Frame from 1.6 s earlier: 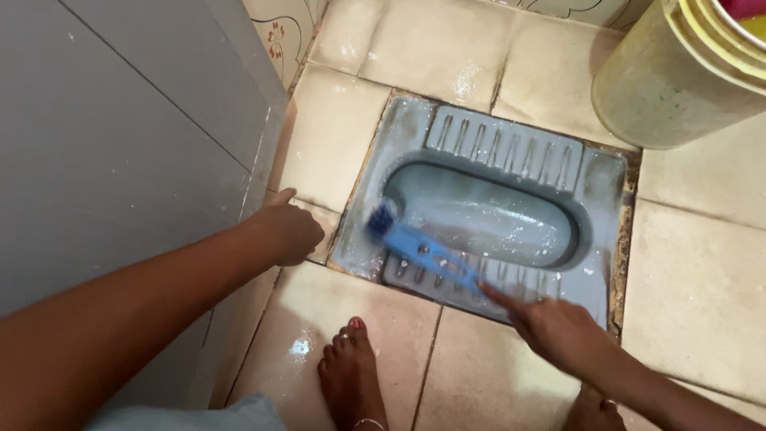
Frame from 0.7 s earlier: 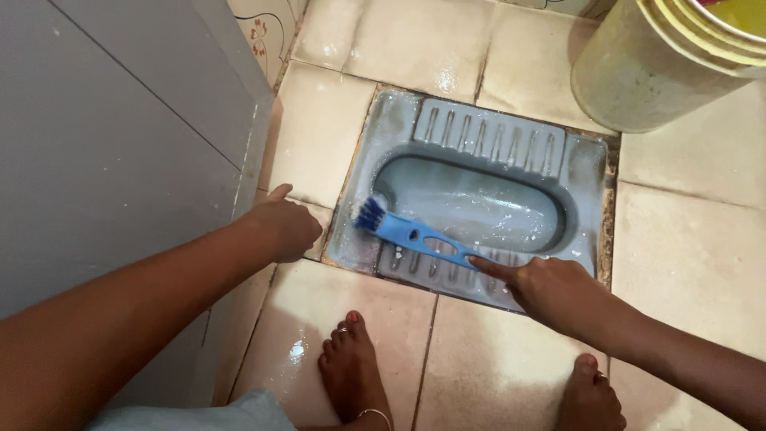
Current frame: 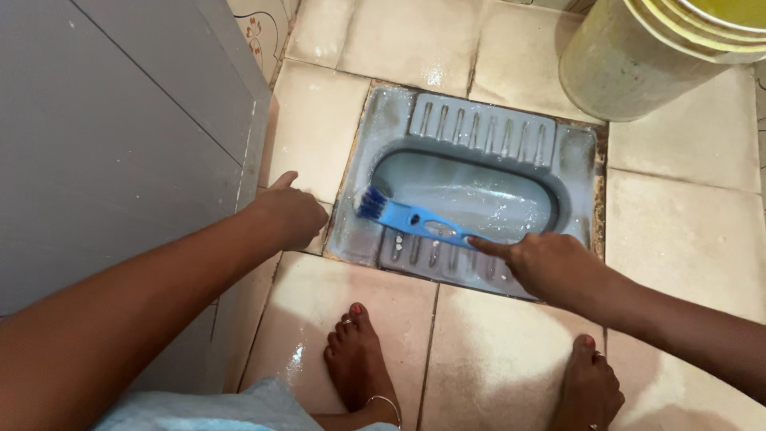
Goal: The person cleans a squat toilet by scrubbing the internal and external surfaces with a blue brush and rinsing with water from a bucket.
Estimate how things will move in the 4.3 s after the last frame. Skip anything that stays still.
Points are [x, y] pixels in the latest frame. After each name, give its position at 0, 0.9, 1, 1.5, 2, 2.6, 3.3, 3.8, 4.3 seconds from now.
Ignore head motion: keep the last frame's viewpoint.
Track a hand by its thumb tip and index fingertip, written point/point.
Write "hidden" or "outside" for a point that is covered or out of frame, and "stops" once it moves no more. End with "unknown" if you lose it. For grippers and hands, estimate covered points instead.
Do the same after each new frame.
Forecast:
blue toilet brush: [464, 241] [503, 279] [500, 262] [495, 291] [499, 283] [468, 247] [517, 270] [549, 292] [544, 303]
right hand: [524, 261]/[470, 234] [561, 312]/[516, 270] [544, 298]/[505, 257] [550, 324]/[505, 287] [570, 318]/[505, 274] [528, 271]/[474, 239] [588, 320]/[523, 266] [611, 333]/[555, 288] [612, 333]/[553, 293]

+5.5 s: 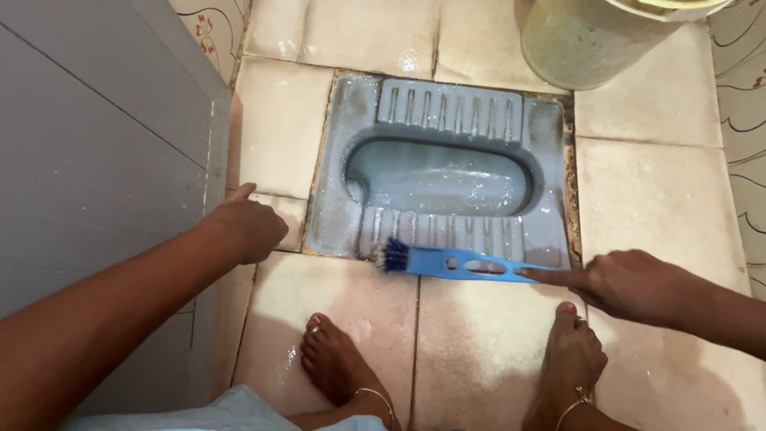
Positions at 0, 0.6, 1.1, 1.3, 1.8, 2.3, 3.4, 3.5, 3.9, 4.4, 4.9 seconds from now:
blue toilet brush: [513, 272] [573, 265] [516, 240] [580, 252] [677, 251] [644, 242] [608, 163] [600, 149] [623, 196] [587, 167] [460, 158]
left hand: [250, 238]/[257, 245] [252, 239]/[260, 250] [258, 246]/[266, 252] [263, 242]/[268, 251] [260, 246]/[264, 251] [269, 247]/[269, 251] [274, 237]/[284, 243] [275, 239]/[283, 242] [283, 237]/[284, 239] [273, 229]/[280, 228] [275, 237]/[281, 240]
right hand: [589, 295]/[528, 265] [650, 296]/[588, 264] [554, 276]/[518, 236] [632, 289]/[583, 245] [709, 283]/[660, 243] [700, 284]/[657, 245] [626, 197]/[607, 158] [617, 188]/[601, 150] [661, 232]/[627, 194] [574, 191]/[587, 161] [461, 195]/[467, 165]

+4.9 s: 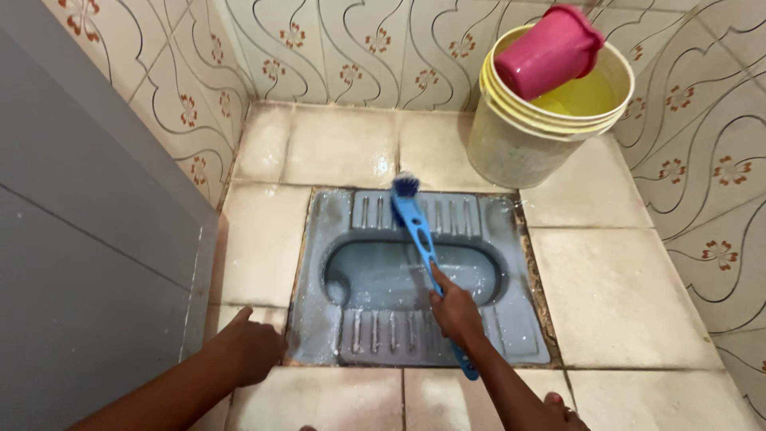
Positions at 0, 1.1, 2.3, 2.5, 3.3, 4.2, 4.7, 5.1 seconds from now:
blue toilet brush: [432, 263] [441, 276] [371, 320] [365, 309] [375, 328] [400, 332] [430, 342] [437, 355]
left hand: [262, 362]/[267, 364] [262, 362]/[267, 362] [256, 361]/[265, 359] [259, 361]/[266, 359] [250, 362]/[262, 359] [246, 363]/[258, 361] [247, 361]/[256, 360] [242, 363]/[250, 362]
right hand: [439, 298]/[440, 269] [436, 299]/[444, 275] [386, 357]/[374, 319] [386, 361]/[373, 301] [396, 357]/[380, 321] [435, 351]/[405, 323] [472, 361]/[427, 331] [477, 377]/[438, 346]

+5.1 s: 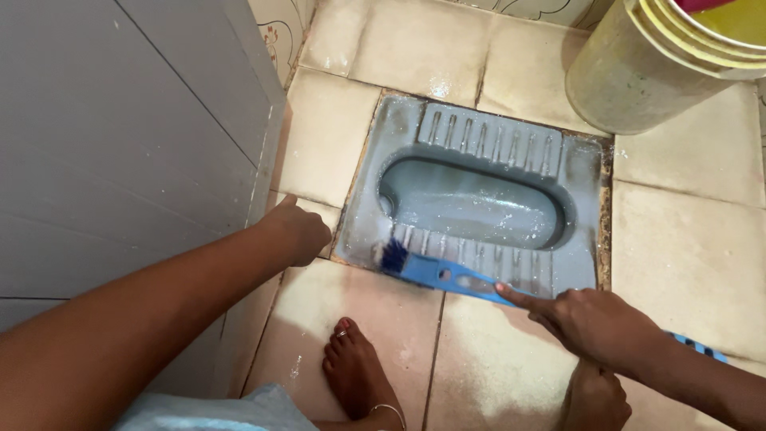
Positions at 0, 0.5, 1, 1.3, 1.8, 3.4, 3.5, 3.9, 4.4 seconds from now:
blue toilet brush: [496, 290] [505, 270] [581, 267] [569, 280] [656, 253] hidden [757, 324] [703, 277] [688, 255]
left hand: [297, 248]/[304, 250] [302, 247]/[308, 249] [297, 254]/[298, 257] [294, 255]/[295, 258] [298, 255]/[301, 255] [296, 276]/[294, 278] [297, 277]/[292, 280] [312, 247]/[318, 249] [440, 164]/[443, 148]
right hand: [536, 321]/[499, 281] [533, 305]/[509, 265] [612, 297]/[589, 260] [584, 310]/[560, 268] [666, 267]/[633, 236] unknown

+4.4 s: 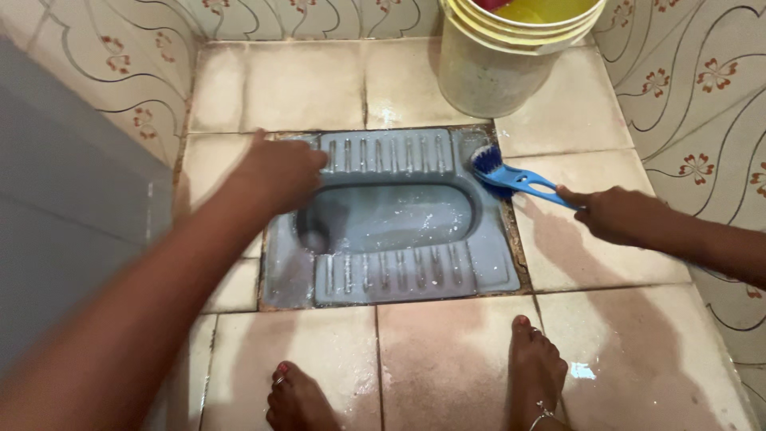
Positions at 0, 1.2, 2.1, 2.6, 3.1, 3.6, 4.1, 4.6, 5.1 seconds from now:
blue toilet brush: [558, 194] [319, 193] [320, 193] [332, 200] [324, 199] [348, 227] [350, 265] [376, 250] [357, 258]
left hand: [315, 183]/[317, 169] [341, 250]/[355, 262] [354, 244]/[364, 254] [263, 236]/[272, 237] [235, 242]/[240, 240] [220, 248]/[223, 242] [214, 244]/[219, 240] [212, 249]/[214, 242] [218, 244]/[220, 237]
right hand: [578, 219]/[559, 189] [320, 219]/[331, 190] [324, 218]/[331, 181] [335, 220]/[337, 188] [331, 219]/[333, 184] [358, 248]/[353, 216] [357, 282]/[350, 252] [385, 267]/[374, 237] [367, 277]/[368, 253]

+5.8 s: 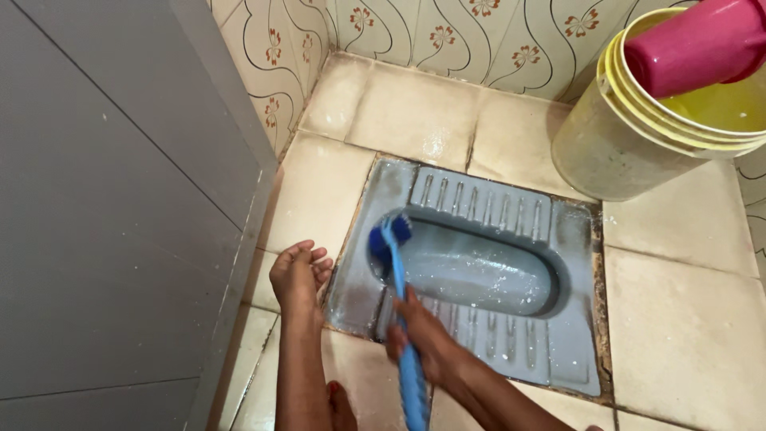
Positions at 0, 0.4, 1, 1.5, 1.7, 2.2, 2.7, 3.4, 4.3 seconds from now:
blue toilet brush: [400, 287] [429, 322] [618, 279] [596, 271] [573, 304] [558, 286] [544, 310] [455, 261] [433, 266]
left hand: [306, 250]/[311, 244] [306, 246]/[311, 239] [310, 256]/[315, 250] [314, 256]/[318, 251] [315, 255]/[320, 248] [340, 251]/[345, 247] [492, 291]/[491, 298] [425, 254]/[423, 255] [413, 253]/[408, 258]
right hand: [399, 305]/[400, 290] [432, 346]/[435, 315] [657, 298]/[618, 265] [633, 290]/[590, 263] [588, 318]/[563, 291] [588, 313]/[561, 275] [540, 302]/[542, 305] [463, 252]/[452, 247] [435, 250]/[426, 251]

